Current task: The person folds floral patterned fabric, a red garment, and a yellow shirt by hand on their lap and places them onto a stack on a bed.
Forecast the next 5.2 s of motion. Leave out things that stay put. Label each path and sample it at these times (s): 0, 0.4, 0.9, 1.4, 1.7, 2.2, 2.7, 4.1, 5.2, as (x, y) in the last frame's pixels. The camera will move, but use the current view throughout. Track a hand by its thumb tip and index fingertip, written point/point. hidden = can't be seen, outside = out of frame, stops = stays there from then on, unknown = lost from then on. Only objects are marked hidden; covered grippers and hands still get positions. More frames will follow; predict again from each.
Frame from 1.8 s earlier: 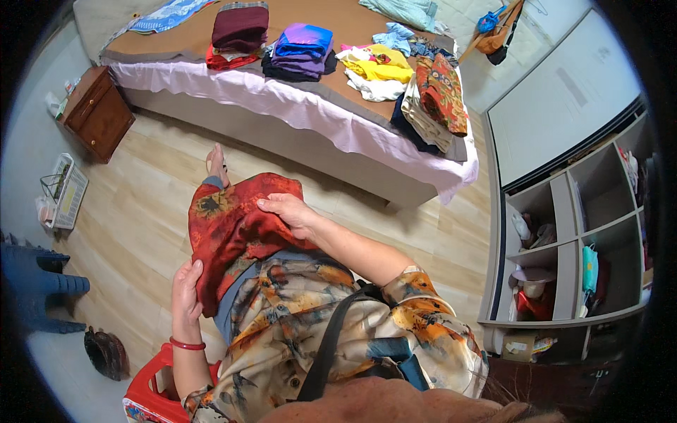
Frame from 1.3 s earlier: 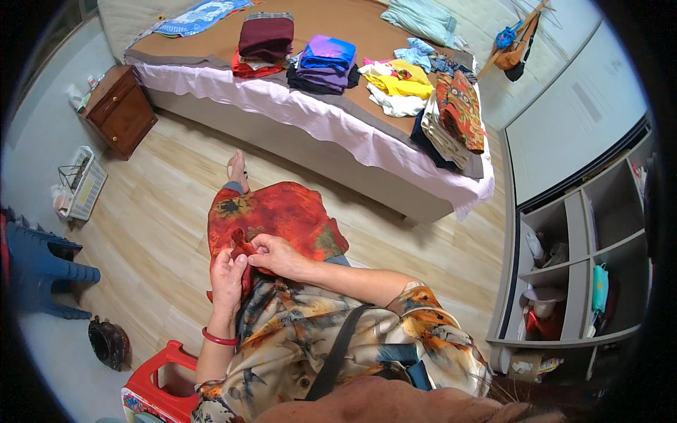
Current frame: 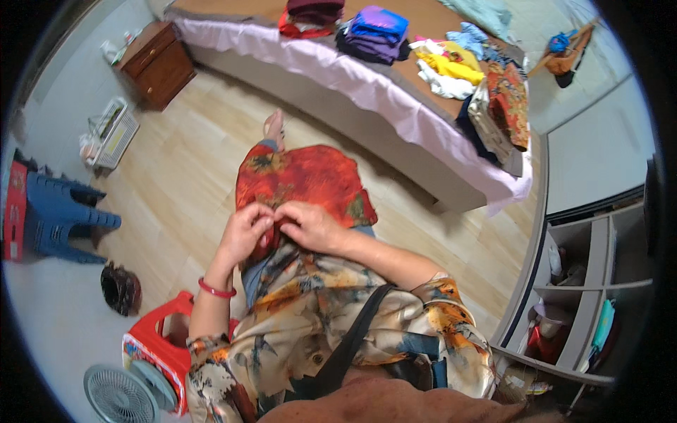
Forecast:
red floral garment: (300, 190) (254, 164) (250, 114) (243, 109) (248, 104) (280, 53) (323, 63) (266, 211) (267, 198)
left hand: (270, 220)/(272, 218) (202, 129)/(207, 125) (165, 9)/(178, 4) outside outside unknown
right hand: (286, 228)/(281, 221) (325, 201)/(318, 197) (330, 146)/(328, 140) (291, 191)/(303, 155) (315, 144)/(315, 137) (452, 3)/(445, 1) (497, 33)/(494, 28) (250, 316)/(245, 312) (278, 214)/(279, 194)

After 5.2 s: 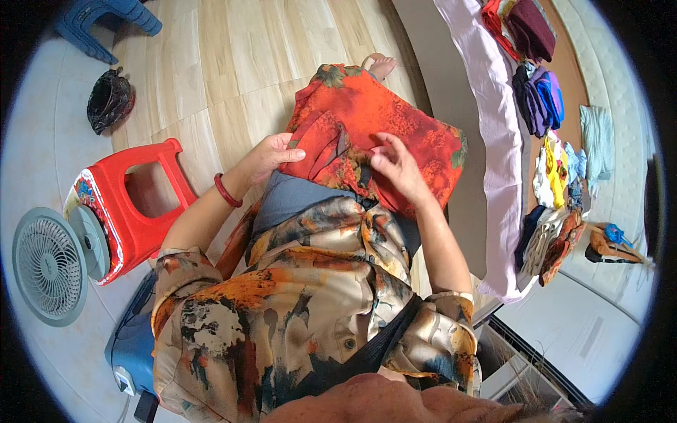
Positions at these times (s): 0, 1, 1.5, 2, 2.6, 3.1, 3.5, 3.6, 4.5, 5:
red floral garment: (370, 132) (381, 137) (379, 136) (378, 138) (373, 128) (377, 120) (379, 123) (382, 123) (382, 143) (368, 121)
left hand: (305, 150)/(316, 138) (298, 139)/(309, 142) (291, 140)/(304, 144) (287, 136)/(303, 143) (308, 168)/(313, 146) (311, 168)/(319, 146) (312, 167)/(318, 150) (311, 169)/(316, 153) (308, 95)/(326, 102) (285, 34)/(308, 26)
right hand: (371, 157)/(378, 135) (364, 158)/(373, 143) (375, 159)/(379, 149) (328, 144)/(328, 126) (317, 125)/(313, 115) (302, 126)/(300, 111) (313, 138)/(302, 119) (311, 134)/(302, 115) (303, 162)/(303, 142) (284, 137)/(284, 111)

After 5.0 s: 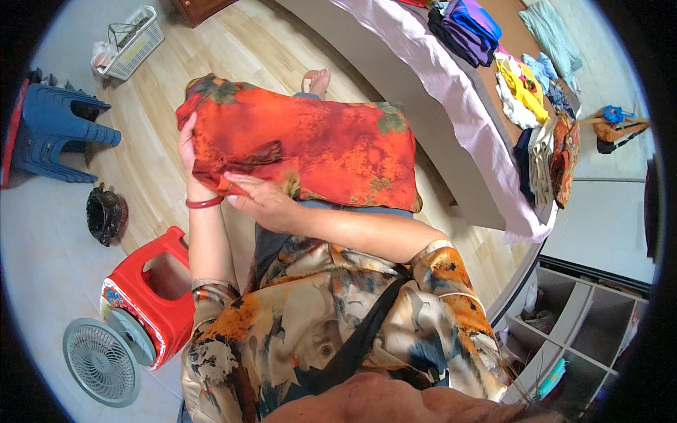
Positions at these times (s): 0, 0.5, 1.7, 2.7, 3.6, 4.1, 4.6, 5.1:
red floral garment: (300, 148) (301, 153) (339, 146) (344, 77) (335, 180) (334, 185) (328, 169) (329, 176)
left hand: (197, 114)/(214, 96) (218, 104)/(221, 95) (290, 110)/(293, 112) (282, 76)/(284, 64) (271, 228)/(301, 212) (274, 227)/(294, 218) (275, 160)/(281, 160) (309, 159)/(301, 130)
right hand: (232, 199)/(228, 175) (264, 194)/(253, 194) (303, 197)/(307, 168) (425, 123)/(409, 110) (403, 236)/(381, 216) (394, 218)/(398, 221) (384, 155)/(385, 158) (340, 144)/(350, 124)

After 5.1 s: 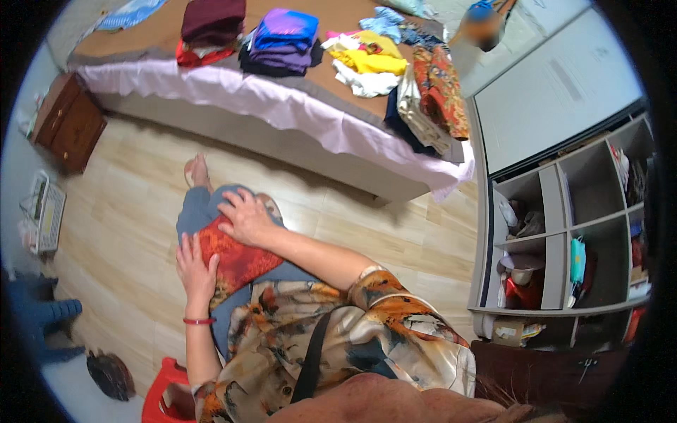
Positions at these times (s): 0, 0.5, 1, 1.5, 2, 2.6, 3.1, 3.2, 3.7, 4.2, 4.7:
red floral garment: (235, 259) (226, 262) (232, 271) (264, 236) outside (283, 27) stops
yellow shirt with bird print: (379, 44) (379, 44) (379, 44) (379, 44) (379, 44) (379, 44) (379, 44) (376, 41) (375, 46) (274, 159) (245, 234)
left hand: (210, 256)/(190, 237) (197, 260)/(187, 258) (196, 271)/(189, 260) (206, 245)/(211, 243) (209, 241)/(213, 240) (222, 242)/(226, 242) (223, 243)/(226, 243) (223, 245)/(226, 245) (229, 250)/(233, 251) (216, 213)/(237, 207) (201, 235)/(219, 221)
right hand: (223, 230)/(221, 207) (228, 238)/(236, 216) (255, 266)/(241, 259) (269, 214)/(255, 195) outside (296, 32)/(296, 31) (357, 56)/(358, 56) (365, 52)/(367, 50) (386, 53)/(386, 54) (309, 174)/(306, 175) (298, 207)/(295, 204)

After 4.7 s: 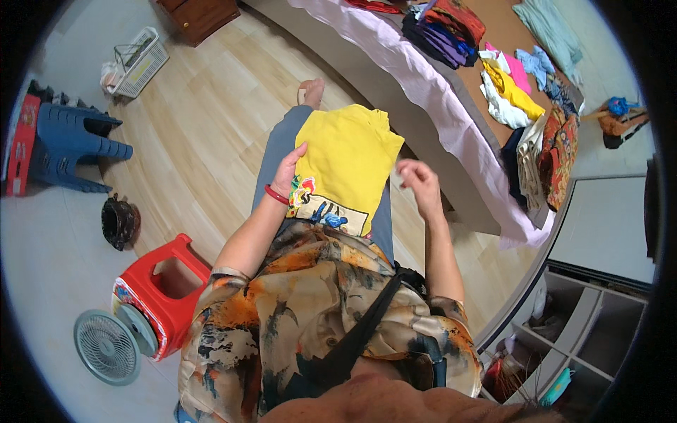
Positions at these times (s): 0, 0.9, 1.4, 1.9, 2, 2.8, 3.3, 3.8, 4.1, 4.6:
yellow shirt with bird print: (345, 167) (275, 205) (289, 221) (312, 179) (307, 184) (329, 177) (310, 175) (268, 76) (265, 12) (288, 6)
left hand: (306, 145)/(329, 144) (248, 149)/(278, 159) (283, 210)/(280, 197) (224, 220)/(227, 213) (230, 234)/(228, 226) (323, 186)/(326, 171) (298, 150)/(307, 145) outside outside unknown
right hand: (402, 174)/(399, 170) (327, 227)/(320, 219) (324, 191)/(330, 173) (392, 210)/(392, 212) (397, 226)/(398, 230) (382, 159)/(378, 143) (351, 149)/(349, 139) outside outside outside

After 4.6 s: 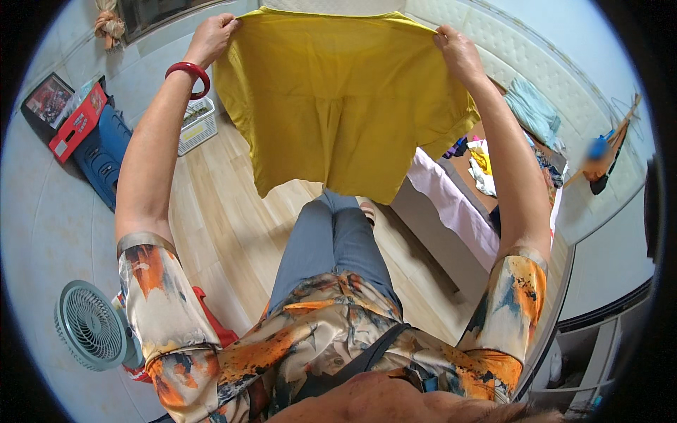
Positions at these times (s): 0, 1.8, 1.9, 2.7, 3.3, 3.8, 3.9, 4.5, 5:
yellow shirt with bird print: (338, 100) (349, 129) (351, 128) (353, 105) (326, 104) (329, 128) (336, 136) (327, 214) (329, 242)
left hand: (239, 21)/(236, 27) (309, 113)/(318, 96) (307, 114)/(315, 100) (253, 49)/(259, 45) (218, 24)/(222, 17) (180, 58)/(187, 48) (157, 68)/(170, 55) (277, 136)/(272, 129) (292, 273)/(288, 255)
right hand: (435, 36)/(438, 37) (340, 1)/(340, 1) outside outside (413, 24)/(420, 23) (450, 10)/(450, 21) (461, 0)/(458, 9) (377, 131)/(376, 125) (365, 254)/(368, 238)

